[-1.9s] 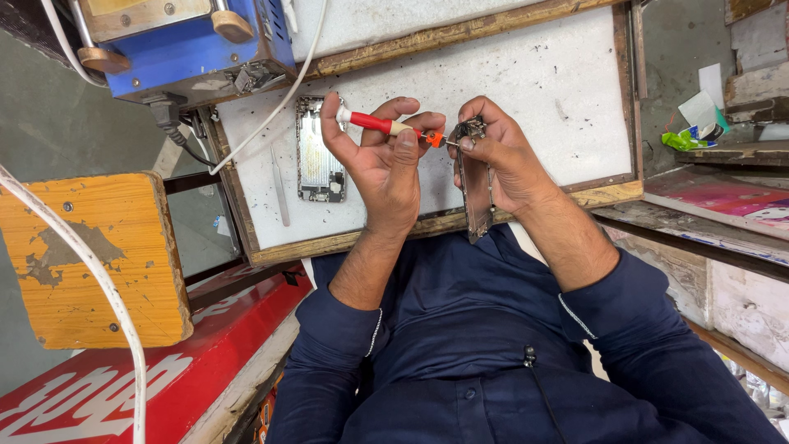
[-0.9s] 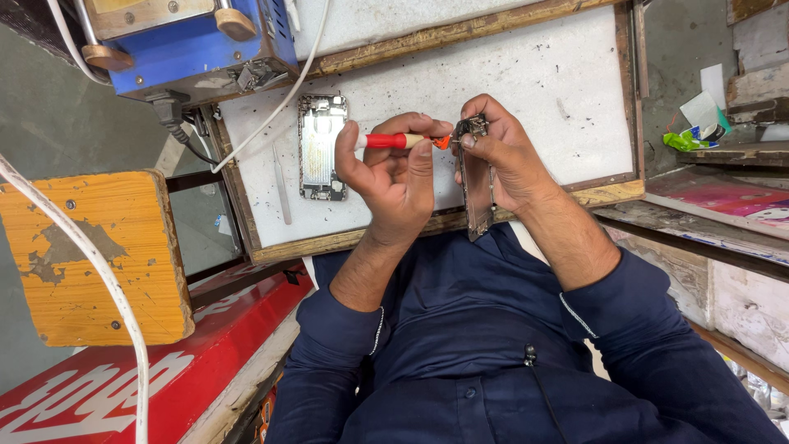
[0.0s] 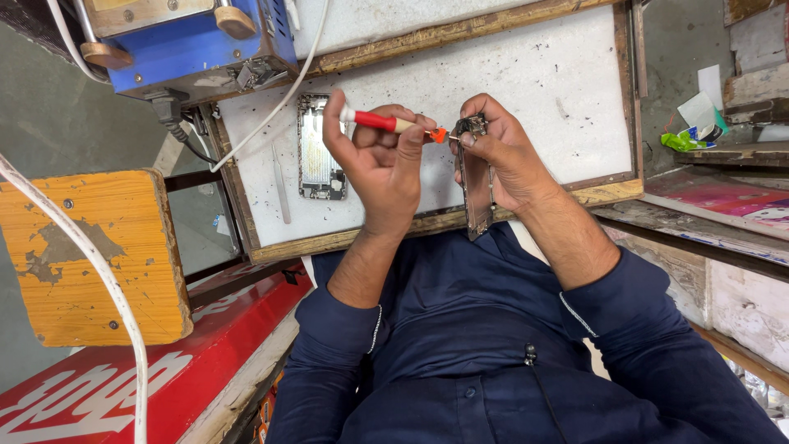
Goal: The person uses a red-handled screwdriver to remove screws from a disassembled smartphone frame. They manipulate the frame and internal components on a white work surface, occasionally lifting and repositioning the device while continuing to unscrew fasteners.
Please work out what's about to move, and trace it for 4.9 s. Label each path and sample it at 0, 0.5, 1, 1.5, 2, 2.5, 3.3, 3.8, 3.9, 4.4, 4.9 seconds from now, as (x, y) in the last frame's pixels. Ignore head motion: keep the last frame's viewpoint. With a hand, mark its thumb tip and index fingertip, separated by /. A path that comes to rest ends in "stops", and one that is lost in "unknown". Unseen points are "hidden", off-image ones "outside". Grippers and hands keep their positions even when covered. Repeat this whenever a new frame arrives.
red-handled screwdriver: (394, 125) (393, 124) (405, 142) (382, 123) (374, 132) (374, 147) (390, 180) (393, 178) (391, 179) (377, 161) (380, 148)
phone screen assembly with metal backplate: (476, 176) (474, 176) (476, 176) (472, 171) (477, 132) stops
left hand: (416, 131)/(344, 94) (415, 130)/(340, 92) (433, 145)/(359, 126) (397, 128)/(329, 92) (386, 134)/(321, 99) (391, 148)/(321, 114) (417, 181)/(344, 171) (418, 179)/(347, 167) (415, 177)/(343, 164) (396, 164)/(335, 147) (399, 151)/(341, 127)
right hand: (463, 137)/(467, 119) (462, 135)/(467, 116) (464, 136)/(467, 116) (468, 138)/(470, 108) (477, 112)/(484, 71) (434, 171)/(440, 160) (436, 178)/(444, 171) (435, 177)/(445, 168) (429, 192)/(441, 155) (466, 177)/(475, 112) (472, 157)/(488, 73)

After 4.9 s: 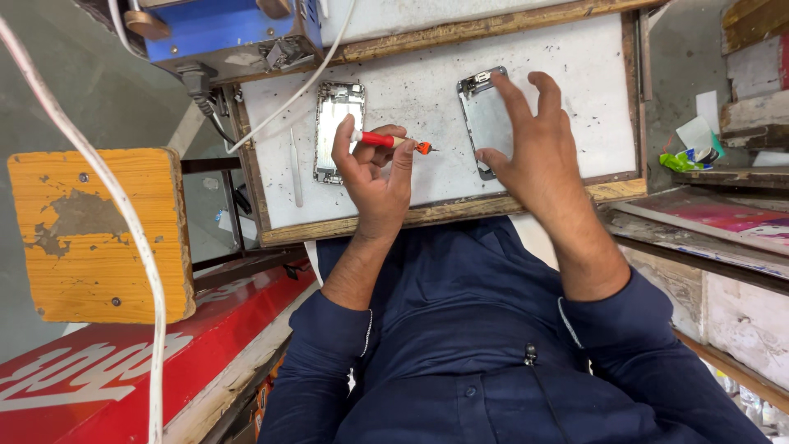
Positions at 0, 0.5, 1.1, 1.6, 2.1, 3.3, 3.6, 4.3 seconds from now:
red-handled screwdriver: (393, 142) (383, 125) (418, 158) (427, 176) (431, 182) (394, 151) (398, 148) (401, 143)
phone screen assembly with metal backplate: (488, 123) (491, 100) (483, 101) (476, 119) stops
left hand: (411, 146)/(357, 118) (397, 128)/(341, 99) (436, 164)/(375, 142) (442, 185)/(388, 170) (445, 190)/(395, 180) (407, 149)/(349, 121) (411, 149)/(356, 117) (412, 142)/(362, 110)
right hand: (480, 157)/(500, 75) (493, 131)/(493, 82) (484, 138)/(474, 97) (479, 168)/(472, 107) (477, 171)/(469, 110) (464, 164)/(472, 108) (462, 163)/(468, 108) (462, 162)/(469, 102)

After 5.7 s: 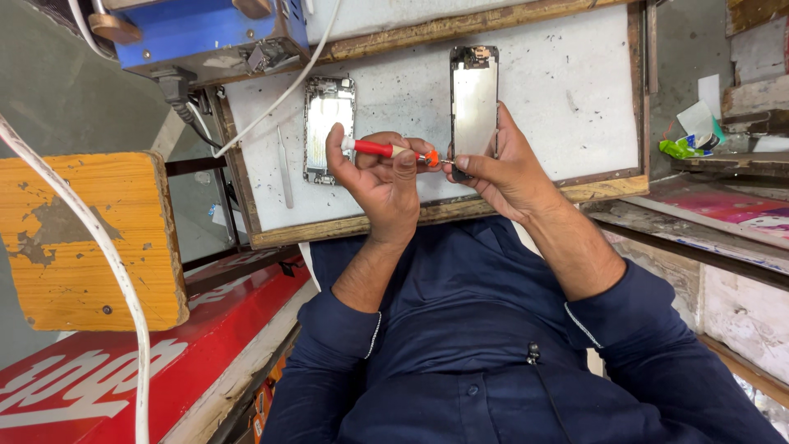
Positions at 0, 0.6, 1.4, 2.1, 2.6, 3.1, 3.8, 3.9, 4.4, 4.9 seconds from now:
red-handled screwdriver: (393, 152) (391, 150) (393, 153) (392, 154) (392, 155) (389, 155) (345, 165) (357, 166) (374, 174) (377, 159)
phone screen assembly with metal backplate: (473, 113) (471, 114) (472, 112) (470, 112) (470, 114) (468, 114) (506, 127) (495, 129) (533, 154) (483, 155)
left hand: (409, 155)/(345, 124) (405, 155)/(341, 122) (408, 161)/(342, 129) (404, 162)/(339, 129) (407, 163)/(341, 129) (404, 163)/(338, 129) (354, 162)/(289, 133) (362, 166)/(310, 132) (378, 170)/(331, 136) (394, 162)/(327, 128)
right hand: (457, 158)/(467, 99) (455, 157)/(465, 98) (457, 157)/(466, 97) (453, 158)/(464, 96) (453, 158)/(463, 98) (451, 158)/(460, 101) (481, 150)/(493, 140) (477, 149)/(485, 138) (553, 150)/(568, 114) (489, 160)/(484, 137)

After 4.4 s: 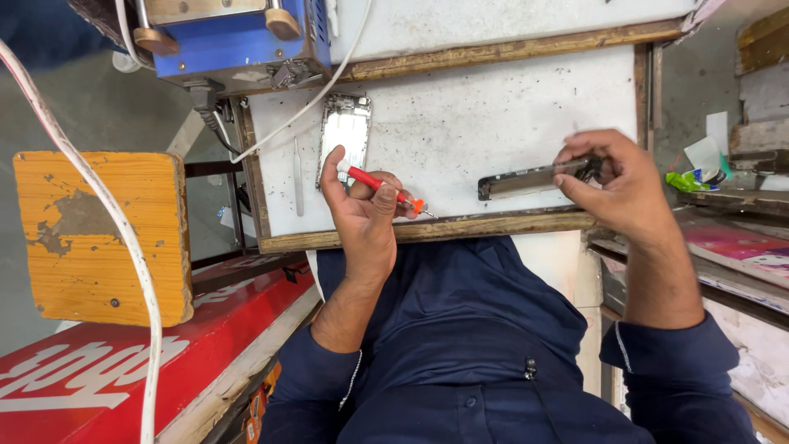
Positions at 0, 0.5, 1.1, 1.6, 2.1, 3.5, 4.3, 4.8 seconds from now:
red-handled screwdriver: (383, 189) (388, 175) (430, 184) (422, 170) (412, 150) (405, 152) (410, 157) (404, 151)
phone screen assembly with metal backplate: (539, 179) (491, 177) (457, 183) (453, 182) (452, 178) stops
left hand: (387, 185)/(344, 150) (404, 179)/(342, 143) (459, 190)/(405, 165) (450, 175)/(392, 138) (436, 145)/(372, 109) (420, 147)/(367, 114) (430, 157)/(371, 120) (411, 150)/(361, 109)
right hand: (559, 176)/(574, 143) (496, 183)/(492, 160) (458, 187)/(459, 176) (457, 185)/(459, 177) (457, 186)/(459, 179) (454, 185)/(457, 173) stops

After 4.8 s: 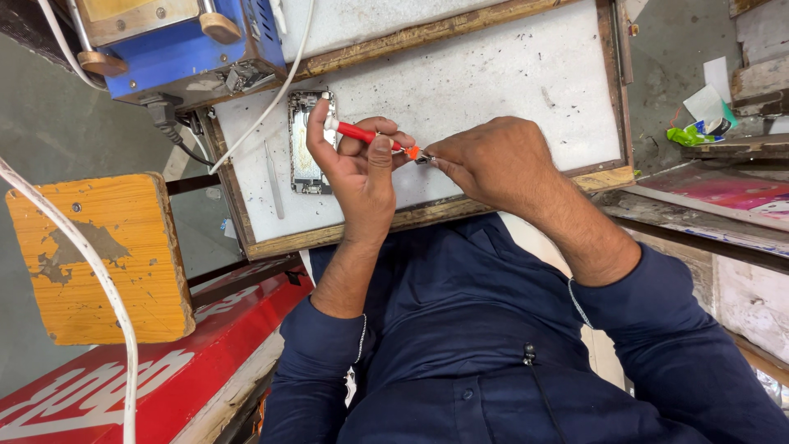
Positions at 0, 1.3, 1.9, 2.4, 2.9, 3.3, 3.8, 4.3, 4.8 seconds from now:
red-handled screwdriver: (376, 139) (378, 143) (377, 145) (392, 149) (391, 145) (391, 144) (396, 148) (420, 144) (431, 136)
left hand: (381, 138)/(328, 103) (384, 144)/(332, 111) (383, 147)/(332, 114) (404, 155)/(360, 124) (401, 150)/(356, 117) (399, 149)/(357, 117) (407, 155)/(369, 124) (446, 152)/(418, 114) (464, 153)/(433, 94)
right hand: (432, 166)/(436, 154) (432, 164)/(437, 154) (431, 165)/(435, 154) (432, 163)/(437, 155) (432, 161)/(437, 153) (430, 162)/(437, 154) (433, 160)/(442, 158) (438, 156)/(454, 156) (442, 158)/(455, 155)

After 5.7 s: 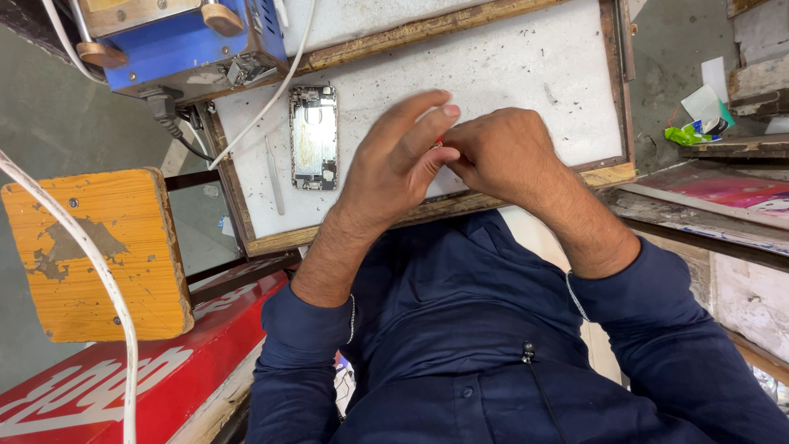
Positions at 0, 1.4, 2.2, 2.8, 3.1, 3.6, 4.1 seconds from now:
red-handled screwdriver: (438, 141) (431, 133) (435, 133) (389, 129) (375, 146) (404, 172) (409, 190)
phone screen assembly with metal backplate: hidden hidden hidden (432, 153) (435, 155) (464, 192) (470, 211)
left hand: (455, 158)/(446, 114) (444, 142)/(442, 111) (452, 141)/(453, 103) (397, 134)/(358, 91) (380, 138)/(379, 112) (433, 189)/(426, 185) (440, 207)/(423, 216)
right hand: (441, 155)/(457, 154) (438, 153)/(450, 148) (439, 150)/(460, 148) (440, 155)/(439, 143) (442, 157)/(438, 142) (466, 166)/(449, 156) (471, 175)/(455, 176)

